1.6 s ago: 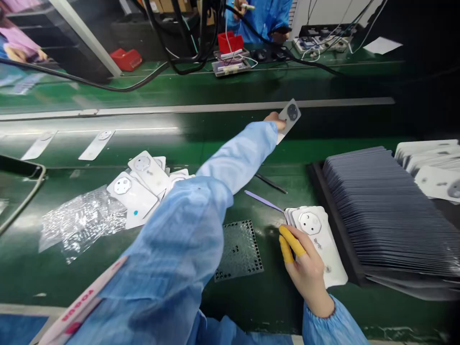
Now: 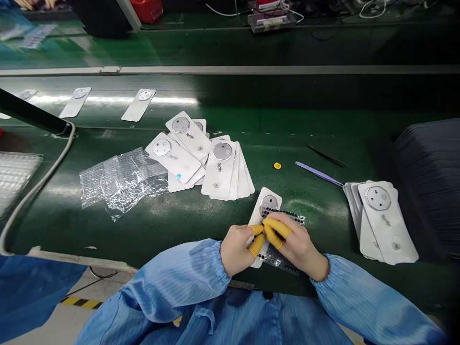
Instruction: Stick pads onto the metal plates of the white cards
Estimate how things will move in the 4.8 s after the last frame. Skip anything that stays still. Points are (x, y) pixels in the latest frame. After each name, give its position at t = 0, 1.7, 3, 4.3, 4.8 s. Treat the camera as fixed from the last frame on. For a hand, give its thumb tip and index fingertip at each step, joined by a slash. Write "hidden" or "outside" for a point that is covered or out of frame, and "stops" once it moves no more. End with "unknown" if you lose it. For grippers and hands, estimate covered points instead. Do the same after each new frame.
white card with round metal plate: (264, 224) (265, 244) (268, 255) (219, 234) (246, 252)
clear sheet of black pads: (280, 240) (289, 231) (289, 231) (287, 241) (282, 229)
left hand: (262, 237)/(269, 232) (273, 273)/(260, 229) (275, 245)/(276, 238) (228, 214)/(225, 198) (269, 229)/(267, 231)
right hand: (270, 230)/(264, 223) (276, 262)/(271, 241) (282, 251)/(292, 230) (302, 235)/(295, 223) (287, 216)/(279, 203)

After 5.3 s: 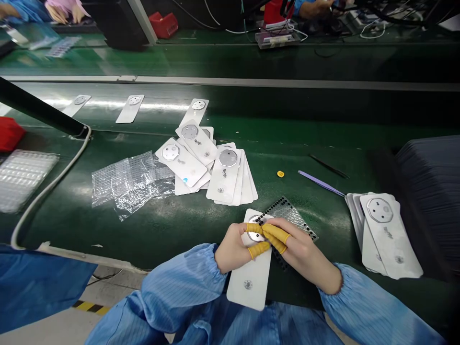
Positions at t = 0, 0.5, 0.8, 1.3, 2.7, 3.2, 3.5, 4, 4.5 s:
white card with round metal plate: (251, 261) (247, 256) (247, 255) (246, 254) (248, 261) (275, 267) (267, 269) (271, 276) (272, 271)
clear sheet of black pads: (285, 230) (279, 240) (277, 245) (275, 247) (273, 251) (280, 226) stops
left hand: (272, 244)/(270, 239) (260, 240)/(260, 244) (259, 240)/(261, 244) (258, 241)/(261, 239) (245, 255)/(239, 226) (270, 268)/(270, 267) (264, 264)/(257, 270) (281, 263)/(275, 240) (277, 256)/(280, 267)
right hand: (276, 239)/(263, 229) (270, 239)/(262, 231) (268, 238)/(261, 232) (271, 241)/(261, 231) (280, 231)/(280, 229) (290, 267)/(273, 255) (281, 268)/(264, 246) (285, 258)/(272, 237) (289, 254)/(300, 232)

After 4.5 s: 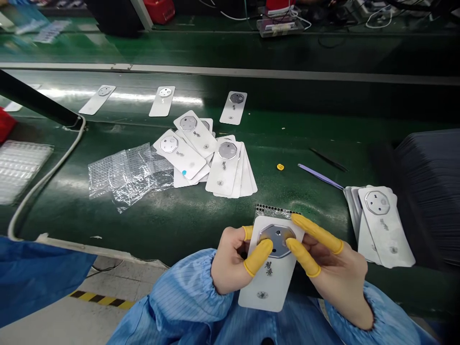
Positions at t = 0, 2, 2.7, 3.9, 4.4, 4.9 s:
white card with round metal plate: (270, 262) (390, 226) stops
white card with round metal plate: (234, 107) (257, 104) (253, 235) (257, 243) (260, 237) (258, 236)
clear sheet of black pads: (279, 215) (317, 247) (284, 223) (283, 214) stops
left hand: (276, 245)/(279, 256) (249, 122)/(253, 110) (266, 232)/(266, 231) (267, 254)/(258, 218) (270, 258)/(263, 220) (273, 259)/(260, 220)
right hand: (287, 244)/(299, 222) (321, 220)/(312, 205) (270, 234)/(260, 229) (281, 246)/(270, 239) (278, 259)/(273, 239) (277, 262)/(267, 236)

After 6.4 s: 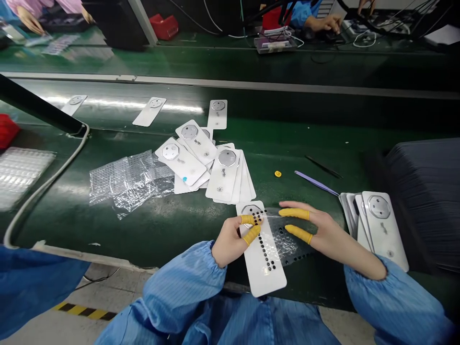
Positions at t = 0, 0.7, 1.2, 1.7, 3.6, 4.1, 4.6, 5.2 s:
white card with round metal plate: (261, 247) (259, 251) (227, 238) (262, 257) (377, 228) (384, 236) stops
white card with round metal plate: (218, 114) (218, 114) (218, 114) (218, 114) (253, 110) (254, 115) (262, 217) (263, 230)
clear sheet of black pads: (286, 240) (277, 239) (272, 235) (279, 227) (279, 227) (284, 235) (307, 253) (285, 233)
left hand: (264, 230)/(264, 227) (260, 235)/(266, 229) (230, 233)/(216, 196) (261, 259)/(261, 247) (268, 107)/(260, 102) (251, 124)/(252, 111) (271, 231)/(266, 219) (266, 229)/(267, 230)
right hand: (287, 226)/(279, 214) (267, 234)/(261, 224) (275, 225)/(275, 222) (279, 255)/(267, 242) (362, 241)/(356, 222) (297, 237)/(293, 223) (307, 245)/(288, 229) (282, 229)/(274, 226)

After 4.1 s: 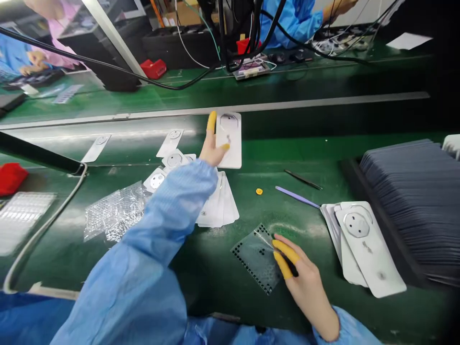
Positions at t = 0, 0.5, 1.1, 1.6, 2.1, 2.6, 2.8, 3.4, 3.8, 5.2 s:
white card with round metal plate: (229, 140) (238, 240) (241, 255) (241, 251) (228, 272) (228, 271) (229, 270) (202, 269) (230, 284) (221, 294)
clear sheet of black pads: (260, 258) (272, 279) (255, 258) (253, 257) (242, 247) (242, 247) (242, 247) (259, 263) (254, 257) (251, 250)
left hand: (226, 149)/(227, 137) (248, 255)/(248, 239) (246, 252)/(250, 251) (242, 255)/(246, 251) (235, 282)/(233, 249) (240, 289)/(233, 261) (235, 280)/(227, 249) (205, 245)/(200, 233) (237, 260)/(243, 262) (230, 279)/(230, 257)
right hand: (278, 257)/(273, 242) (280, 268)/(265, 251) (259, 251)/(250, 250) (254, 246)/(248, 241) (254, 264)/(241, 250) (244, 281)/(231, 258) (247, 272)/(241, 245) (279, 252)/(276, 242) (267, 241)/(267, 220) (245, 281)/(229, 269)

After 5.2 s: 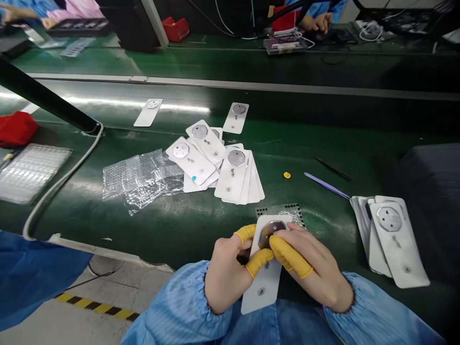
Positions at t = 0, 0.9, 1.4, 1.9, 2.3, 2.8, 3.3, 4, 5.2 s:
white card with round metal plate: (264, 264) (274, 270) (349, 236) (402, 237) (405, 243) stops
white card with round metal plate: (236, 117) (236, 117) (236, 117) (261, 113) (262, 111) (271, 221) (269, 222) (245, 230) (261, 232)
clear sheet of black pads: (283, 220) (283, 220) (283, 220) (283, 220) (294, 228) (295, 228) (299, 225) (290, 229) (294, 221)
left hand: (272, 251)/(270, 231) (279, 258)/(283, 256) (263, 229)/(265, 208) (271, 111)/(264, 105) (255, 118)/(253, 97) (271, 222)/(264, 225) (268, 224)/(268, 224) (241, 232)/(232, 206) (268, 265)/(261, 240)
right hand: (291, 254)/(275, 241) (288, 262)/(270, 245) (379, 234)/(380, 216) (372, 255)/(366, 247) (305, 233)/(303, 223) (303, 225)/(300, 208) (277, 224)/(268, 218) (278, 223)/(274, 220) (277, 260)/(269, 235)

